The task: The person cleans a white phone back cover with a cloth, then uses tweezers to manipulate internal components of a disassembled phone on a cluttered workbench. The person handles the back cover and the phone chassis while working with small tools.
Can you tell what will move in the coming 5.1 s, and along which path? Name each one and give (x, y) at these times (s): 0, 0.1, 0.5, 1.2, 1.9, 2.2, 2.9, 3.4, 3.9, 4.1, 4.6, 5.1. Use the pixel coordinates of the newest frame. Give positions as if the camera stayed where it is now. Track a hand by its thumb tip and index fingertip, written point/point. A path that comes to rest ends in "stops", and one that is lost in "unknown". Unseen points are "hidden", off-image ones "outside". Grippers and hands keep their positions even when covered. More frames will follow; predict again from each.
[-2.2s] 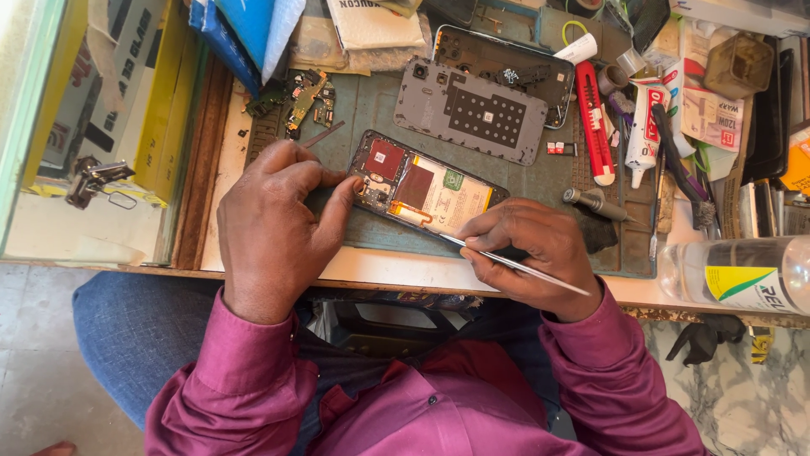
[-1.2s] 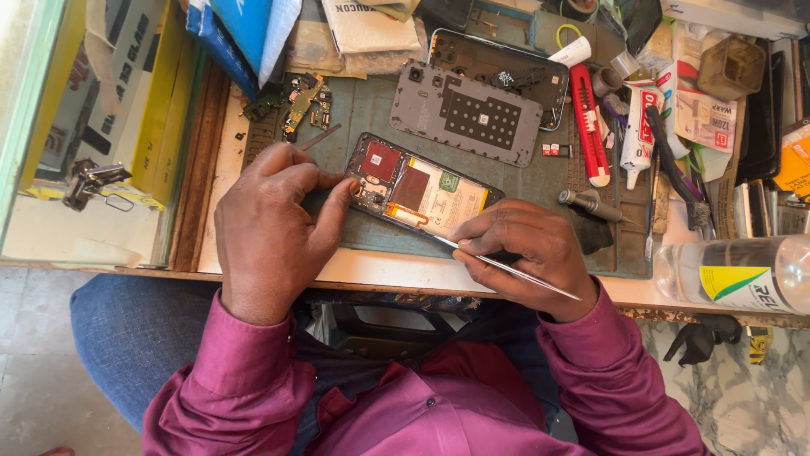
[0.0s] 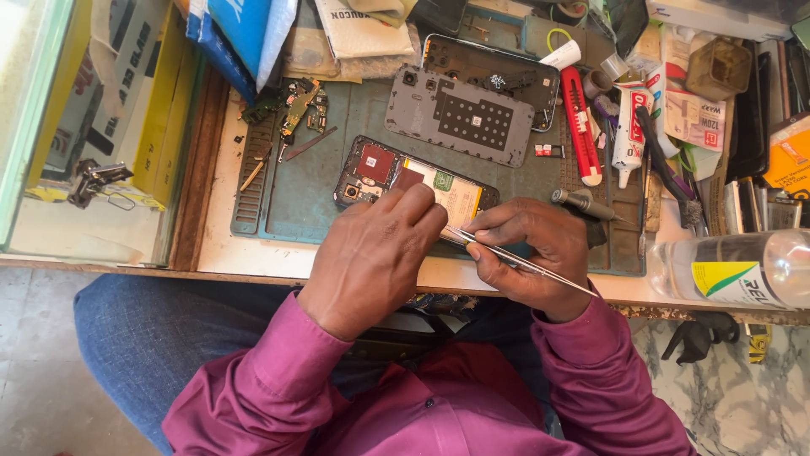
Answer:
metal tweezers: (523, 262) (526, 261) (541, 254) (504, 251) (498, 250) (493, 252) (486, 244) (492, 267) (483, 250) (471, 248) (445, 249) (404, 234)
left hand: (428, 239)/(430, 231) (428, 238)/(426, 228) (435, 330)/(399, 306) (345, 187)/(336, 172) (345, 190)/(336, 175) (345, 191)/(336, 176) (356, 197)/(342, 157) (406, 272)/(391, 265) (345, 199)/(336, 176) (327, 194)/(329, 172) (323, 195)/(332, 176) (315, 199)/(328, 177)
right hand: (470, 249)/(487, 240) (473, 247)/(489, 238) (490, 246)/(509, 234) (458, 250)/(473, 244) (453, 251)/(467, 247) (449, 252)/(464, 249) (437, 241)/(447, 234) (447, 279)/(459, 268) (439, 248)/(452, 241) (427, 246)/(446, 241) (395, 239)/(412, 234) (356, 226)/(367, 217)

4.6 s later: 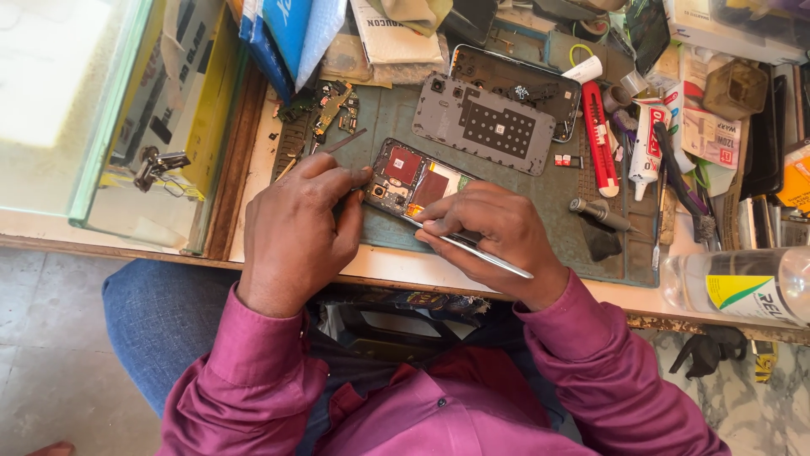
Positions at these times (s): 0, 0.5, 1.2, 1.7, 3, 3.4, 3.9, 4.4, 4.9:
metal tweezers: (471, 248) (433, 234) (423, 231) (503, 237) (496, 242) (486, 245) (487, 246) (504, 243) (530, 254)
right hand: (423, 238)/(440, 234) (387, 224)/(399, 216) (383, 210)/(392, 203) (450, 234)/(458, 221) (448, 240)/(464, 233) (438, 240)/(451, 232) (439, 240)/(454, 232) (451, 238)/(472, 235) (477, 254)/(497, 252)

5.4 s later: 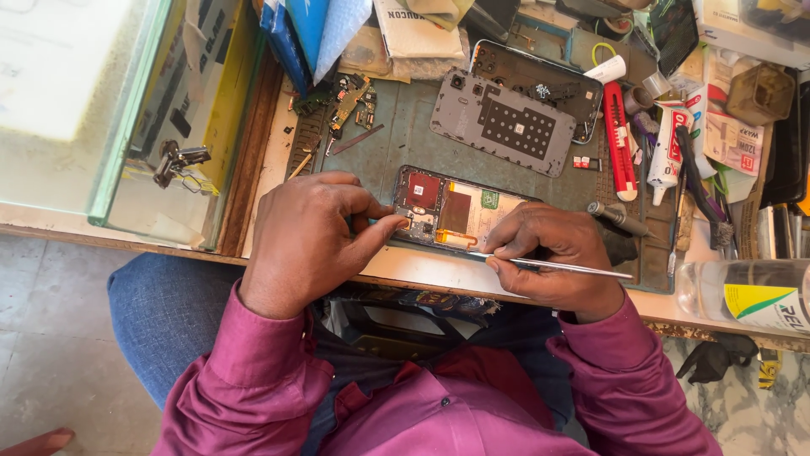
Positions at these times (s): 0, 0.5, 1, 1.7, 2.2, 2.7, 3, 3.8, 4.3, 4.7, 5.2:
metal tweezers: (548, 265) (549, 266) (540, 264) (544, 263) (543, 265) (535, 265) (521, 269) (524, 266) (522, 266) (528, 266) (537, 260)
right hand: (491, 265)/(517, 262) (490, 264)/(517, 262) (486, 264)/(508, 260) (488, 263)/(512, 261) (486, 264)/(509, 260) (480, 263)/(504, 261) (467, 261)/(491, 261) (466, 260)/(492, 260) (468, 260)/(491, 256) (469, 262)/(489, 256) (476, 256)/(501, 254)

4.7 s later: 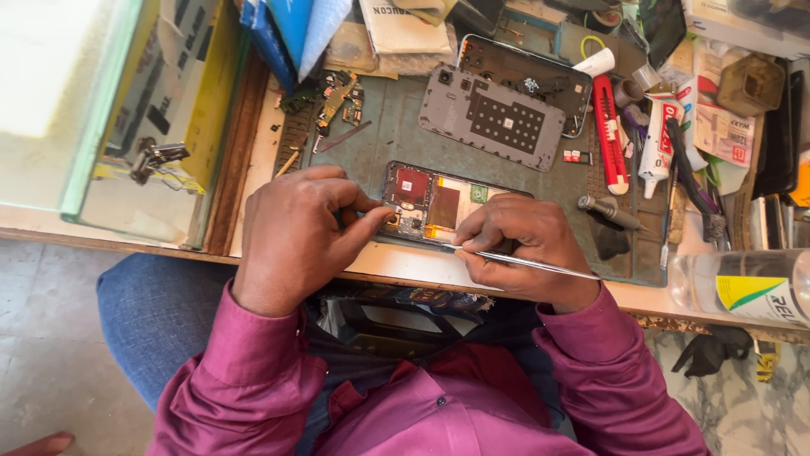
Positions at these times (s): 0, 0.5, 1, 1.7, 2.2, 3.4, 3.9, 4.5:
metal tweezers: (521, 261) (531, 256) (518, 256) (519, 258) (533, 263) (524, 290) (543, 277) (530, 255)
left hand: (386, 214)/(363, 215) (395, 215)/(371, 209) (418, 250)/(410, 221) (423, 254)/(413, 224) (441, 249)/(432, 240) (449, 334)/(433, 293) (444, 331)/(410, 307) (410, 278)/(385, 263)
right hand: (463, 258)/(483, 252) (470, 252)/(494, 249) (464, 255)/(485, 251) (464, 256)/(484, 252) (476, 256)/(495, 251) (477, 315)/(489, 293) (491, 295)/(501, 282) (484, 253)/(489, 231)

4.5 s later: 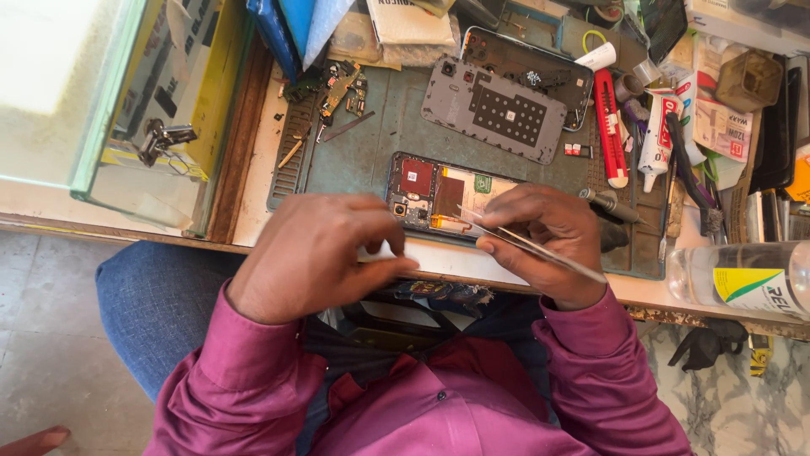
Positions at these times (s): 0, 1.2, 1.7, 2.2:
metal tweezers: (532, 247) (540, 234) stops
left hand: (412, 269)/(387, 253) (396, 225)/(375, 210) stops

